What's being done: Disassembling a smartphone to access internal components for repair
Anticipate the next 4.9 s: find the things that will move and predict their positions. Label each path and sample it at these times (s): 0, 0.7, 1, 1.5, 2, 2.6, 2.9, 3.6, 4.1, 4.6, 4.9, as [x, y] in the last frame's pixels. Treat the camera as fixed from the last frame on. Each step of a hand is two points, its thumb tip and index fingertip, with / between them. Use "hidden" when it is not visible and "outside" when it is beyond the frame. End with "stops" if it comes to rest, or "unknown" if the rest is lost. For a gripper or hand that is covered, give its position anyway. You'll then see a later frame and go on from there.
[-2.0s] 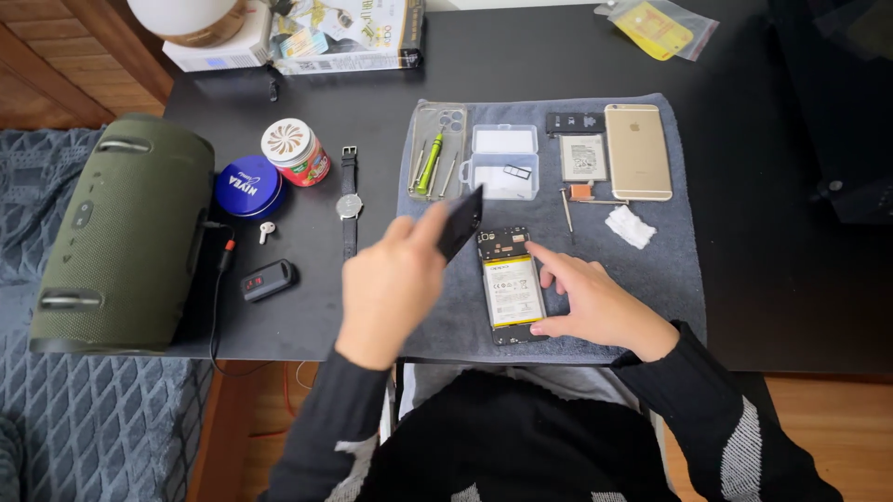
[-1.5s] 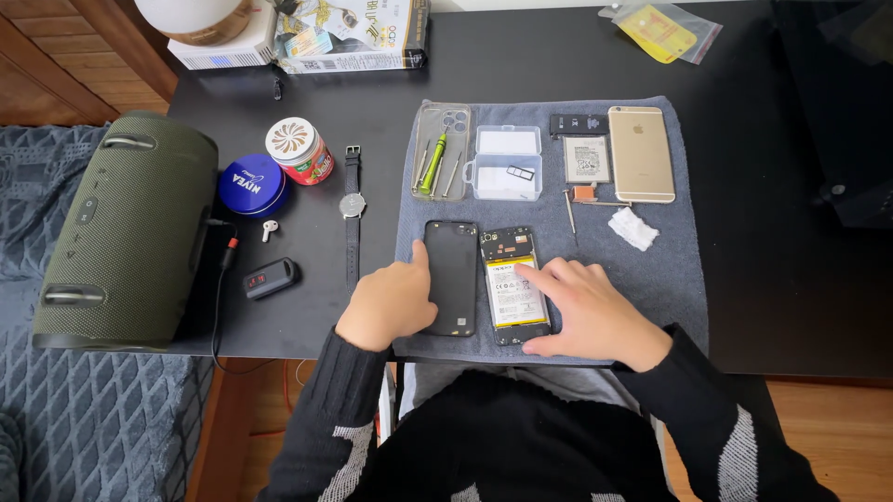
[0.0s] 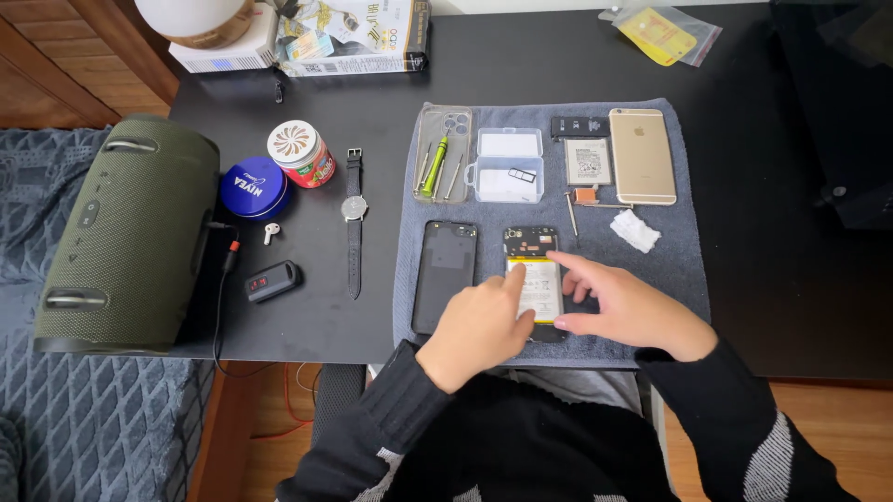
white battery with yellow edges: [534, 290] [541, 291] [540, 291] [540, 290] [540, 288] [539, 278] [540, 273] [510, 145] stops
left hand: [526, 315]/[518, 271] [524, 329]/[523, 281] [519, 324]/[524, 278] [523, 330]/[528, 281] [522, 332]/[524, 285] [520, 315]/[524, 276] [525, 307]/[521, 265] [522, 319]/[514, 275] [520, 317]/[513, 289] [519, 318]/[510, 298] [519, 324]/[507, 306]
right hand: [559, 328]/[553, 254] [567, 305]/[557, 257] [569, 304]/[555, 260] [538, 317]/[555, 321] [533, 321]/[551, 325] [540, 304]/[555, 311] [552, 288]/[549, 287] [526, 135]/[520, 136] [498, 147]/[502, 147] [539, 180]/[534, 174] [571, 222]/[567, 207]

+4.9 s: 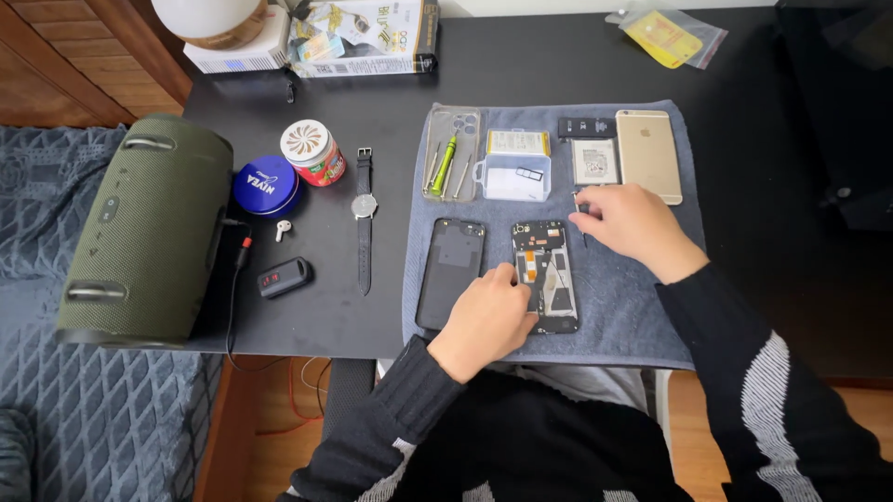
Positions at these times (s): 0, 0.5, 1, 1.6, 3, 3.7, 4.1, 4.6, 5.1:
left hand: [528, 321]/[516, 304] [529, 322]/[514, 298] [472, 277]/[447, 241] [487, 276]/[439, 227] [520, 279]/[507, 249] stops
right hand: [580, 221]/[576, 207] [590, 220]/[579, 207] [647, 215]/[642, 212] [615, 211]/[608, 210] [579, 193]/[590, 173] [580, 195]/[589, 182] [569, 202]/[583, 186] [570, 202]/[580, 191] [568, 204]/[576, 189]

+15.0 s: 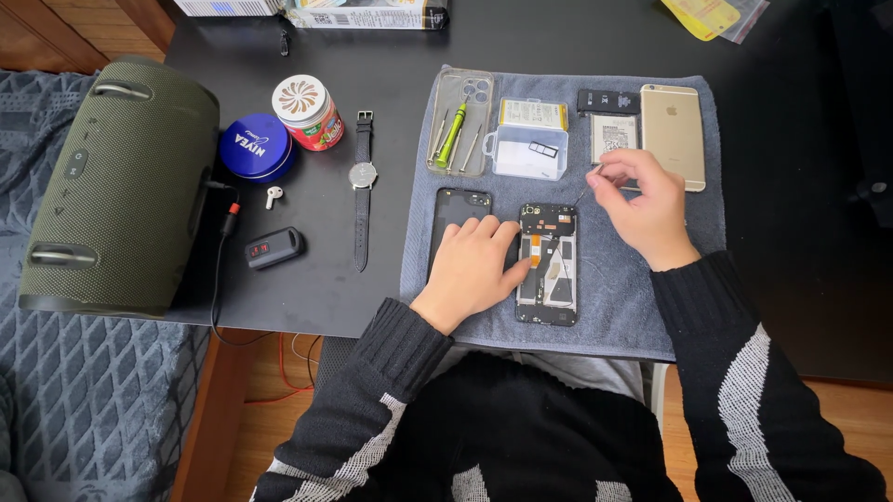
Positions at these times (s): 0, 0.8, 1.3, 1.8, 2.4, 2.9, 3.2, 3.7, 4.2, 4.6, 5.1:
left hand: [526, 263]/[515, 228] [528, 262]/[515, 228] [526, 263]/[515, 228] [526, 263]/[515, 229] [526, 263]/[515, 228] [525, 263]/[515, 229] [525, 263]/[516, 229] [526, 263]/[515, 228] [526, 263]/[516, 228] [525, 262]/[515, 229] [556, 221]/[560, 207]
right hand: [593, 177]/[601, 162] [597, 175]/[606, 162] [596, 174]/[606, 160] [601, 171]/[613, 155] [600, 172]/[611, 156] [598, 173]/[610, 158] [590, 180]/[603, 165] [587, 179]/[598, 163] [596, 174]/[608, 158] [603, 168]/[617, 155] [609, 165]/[624, 152]

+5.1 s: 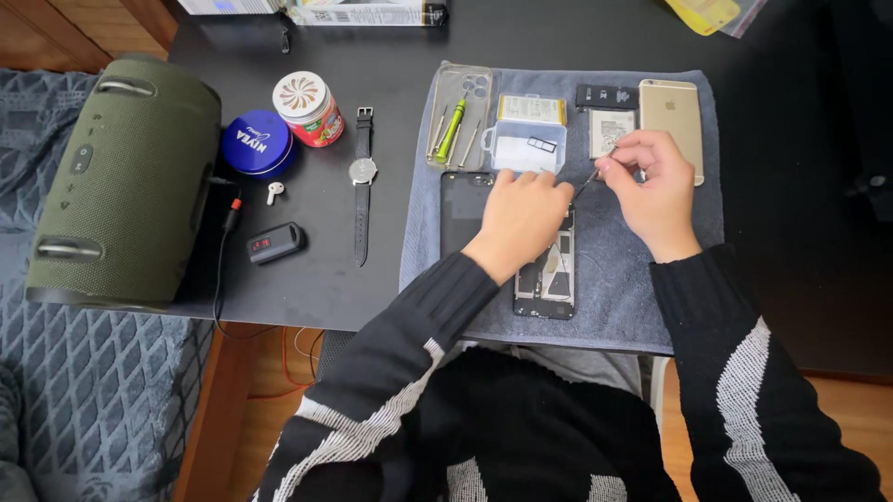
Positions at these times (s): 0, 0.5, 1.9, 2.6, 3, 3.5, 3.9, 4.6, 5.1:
thin silver screwdriver: [593, 174] [608, 165] [624, 159] [622, 158] [619, 162] [587, 185] [582, 192] [580, 202] [578, 199]
left hand: [552, 214]/[557, 201] [569, 197]/[574, 205] [579, 201]/[587, 183] [576, 190]/[586, 174] [531, 144]/[534, 131] [501, 220]/[496, 205] [491, 226]/[497, 210] [521, 234]/[511, 214] [522, 236]/[512, 213]
right hand: [605, 158]/[620, 145] [617, 152]/[633, 138] [630, 143]/[650, 131] [634, 143]/[654, 130] [623, 150]/[644, 133] [586, 188]/[593, 168] [585, 194]/[590, 180] [582, 205]/[591, 193] [580, 203]/[592, 189]

